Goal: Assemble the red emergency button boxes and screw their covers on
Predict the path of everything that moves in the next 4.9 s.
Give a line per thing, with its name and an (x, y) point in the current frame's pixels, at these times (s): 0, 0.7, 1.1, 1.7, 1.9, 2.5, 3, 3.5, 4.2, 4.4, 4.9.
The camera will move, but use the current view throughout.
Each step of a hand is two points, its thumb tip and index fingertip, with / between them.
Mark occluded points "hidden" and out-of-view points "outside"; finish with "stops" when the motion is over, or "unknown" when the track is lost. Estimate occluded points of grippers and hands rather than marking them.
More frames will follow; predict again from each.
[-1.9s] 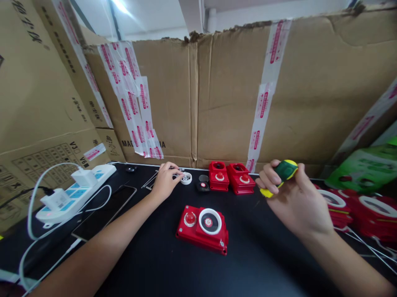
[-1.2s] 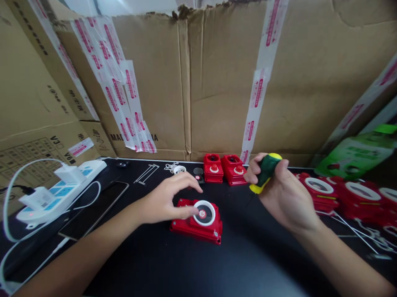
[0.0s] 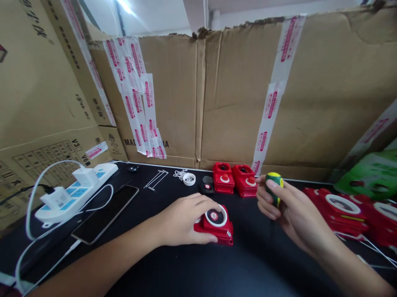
green and yellow screwdriver: (275, 191) (289, 191) (269, 204) (261, 210) (258, 210) (245, 207) (247, 206) (244, 203) (246, 214) (247, 212) (245, 208)
left hand: (217, 246)/(222, 212) (216, 240)/(220, 217) (216, 240)/(220, 217) (216, 240)/(220, 217) (216, 239)/(220, 218) (216, 249)/(220, 218) (214, 249)/(221, 219) (215, 245)/(220, 219) (217, 255)/(224, 220) (216, 252)/(224, 219) (216, 250)/(224, 218)
right hand: (265, 179)/(258, 182) (307, 172)/(284, 177) (277, 196)/(264, 193) (257, 207)/(250, 201) (240, 221)/(240, 206) (231, 220)/(234, 213) (231, 219)/(232, 210) (228, 219)/(231, 212) (233, 232)/(239, 232) (230, 233)/(232, 222) (228, 230)/(234, 220)

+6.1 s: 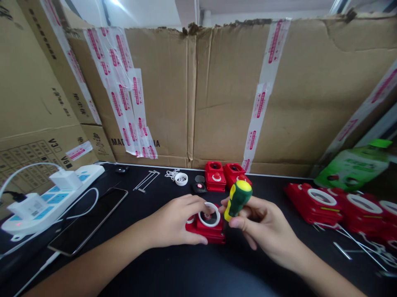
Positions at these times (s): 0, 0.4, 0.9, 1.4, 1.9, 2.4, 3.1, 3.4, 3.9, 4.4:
left hand: (207, 247)/(214, 214) (206, 244)/(213, 217) (207, 241)/(213, 215) (206, 239)/(214, 212) (207, 242)/(213, 213) (208, 242)/(213, 216) (209, 242)/(214, 214) (209, 240)/(214, 215) stops
right hand: (225, 221)/(221, 209) (224, 223)/(221, 206) (228, 220)/(221, 209) (225, 226)/(227, 207) (228, 221)/(220, 203) (228, 224)/(226, 210) (232, 218)/(223, 209) (230, 225)/(228, 203) (232, 224)/(224, 206) (236, 219)/(222, 204)

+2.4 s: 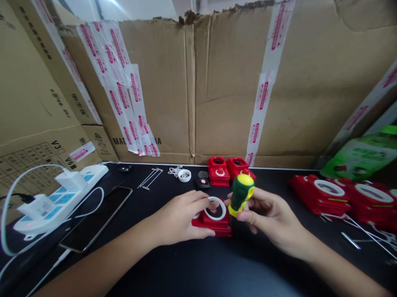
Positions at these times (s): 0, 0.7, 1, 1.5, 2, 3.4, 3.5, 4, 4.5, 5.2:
green and yellow screwdriver: (239, 197) (244, 196) (245, 195) (242, 196) (241, 196) (236, 193) (240, 193) (260, 188) (253, 196) (254, 201)
right hand: (234, 217)/(231, 204) (238, 211)/(228, 203) (235, 219)/(233, 197) (238, 217)/(229, 200) (242, 213)/(227, 198) (237, 207)/(222, 196) (238, 207)/(224, 196) (247, 191)/(244, 193) (241, 199)/(238, 201) (235, 207)/(236, 210)

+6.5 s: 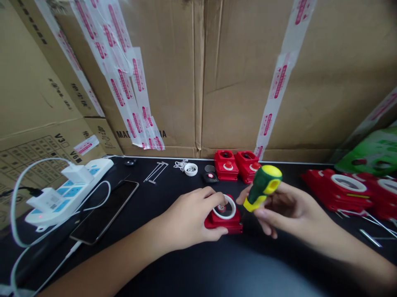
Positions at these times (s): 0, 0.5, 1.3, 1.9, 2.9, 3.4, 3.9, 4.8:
green and yellow screwdriver: (259, 191) (264, 192) (253, 184) (258, 179) (283, 173) (289, 167) (294, 167) (285, 177)
left hand: (225, 233)/(226, 209) (224, 231)/(226, 208) (223, 226)/(227, 205) (222, 227)/(227, 207) (217, 196)/(217, 201) (183, 162)/(184, 163) (188, 165)/(190, 165) (197, 179)/(196, 189)
right hand: (250, 211)/(246, 200) (243, 216)/(244, 201) (247, 203)/(238, 204) (256, 197)/(236, 182) (272, 179)/(262, 174) (278, 172)/(269, 167) (279, 173)/(272, 167) (270, 184)/(264, 187)

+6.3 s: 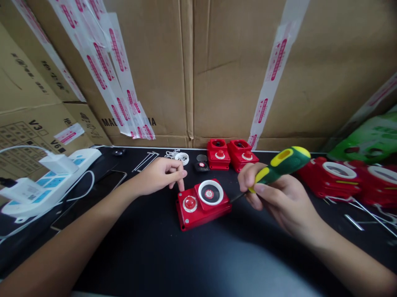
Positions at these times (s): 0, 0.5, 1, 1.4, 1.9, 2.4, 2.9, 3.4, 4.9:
red emergency button box with white ring: (203, 205) (214, 213) (213, 203) (213, 203) (214, 204) (218, 206) (218, 210) stops
green and yellow screwdriver: (272, 172) (264, 174) (263, 169) (274, 163) (265, 165) (265, 165) (264, 163) (273, 161) (264, 164)
left hand: (188, 174)/(177, 183) (137, 291)/(166, 267) outside/(202, 291) (201, 209)/(207, 168) (205, 228)/(210, 179) (211, 237)/(219, 189) (208, 234)/(221, 193) (206, 228)/(220, 193) (205, 231)/(221, 194)
right hand: (250, 183)/(248, 187) (242, 182)/(239, 183) (246, 168)/(240, 160) (258, 161)/(252, 164) (248, 168)/(242, 170) (243, 169)/(241, 169) (243, 168)/(243, 167) (253, 160)/(252, 164) (244, 170)/(241, 167)

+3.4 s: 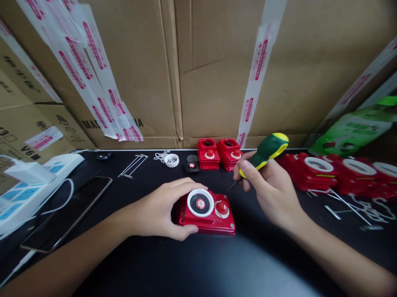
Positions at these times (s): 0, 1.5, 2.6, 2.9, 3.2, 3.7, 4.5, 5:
green and yellow screwdriver: (259, 160) (250, 163) (243, 167) (245, 165) (242, 166) (244, 168) (238, 165) (247, 164)
left hand: (195, 232)/(209, 194) (195, 234)/(210, 195) (192, 239)/(203, 195) (193, 239)/(204, 195) (189, 241)/(201, 184) (189, 237)/(198, 194) (190, 235)/(200, 197) (192, 235)/(202, 195)
right hand: (240, 160)/(240, 163) (231, 170)/(229, 167) (228, 179)/(228, 173) (227, 179)/(227, 174) (223, 187)/(225, 177) (225, 189)/(229, 184) (229, 182)/(222, 175) (221, 183)/(234, 169)

